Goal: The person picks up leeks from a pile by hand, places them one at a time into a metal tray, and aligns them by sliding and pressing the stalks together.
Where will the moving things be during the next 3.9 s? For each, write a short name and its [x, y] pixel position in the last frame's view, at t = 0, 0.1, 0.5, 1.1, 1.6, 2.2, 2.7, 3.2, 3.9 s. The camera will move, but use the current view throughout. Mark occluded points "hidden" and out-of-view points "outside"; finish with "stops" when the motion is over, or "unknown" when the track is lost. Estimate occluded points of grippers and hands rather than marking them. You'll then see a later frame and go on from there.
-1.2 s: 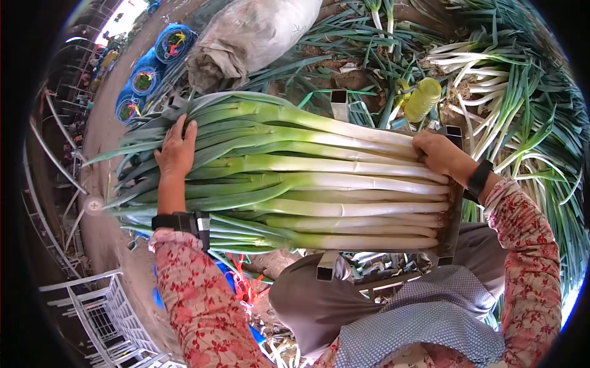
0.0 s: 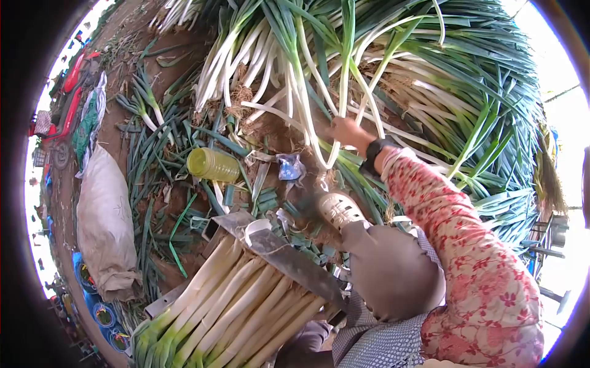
long leek with white stalk and green leaves: [297, 72] [297, 72] [297, 72] [307, 65] [139, 25] [222, 367] [222, 363] [234, 358] [228, 344]

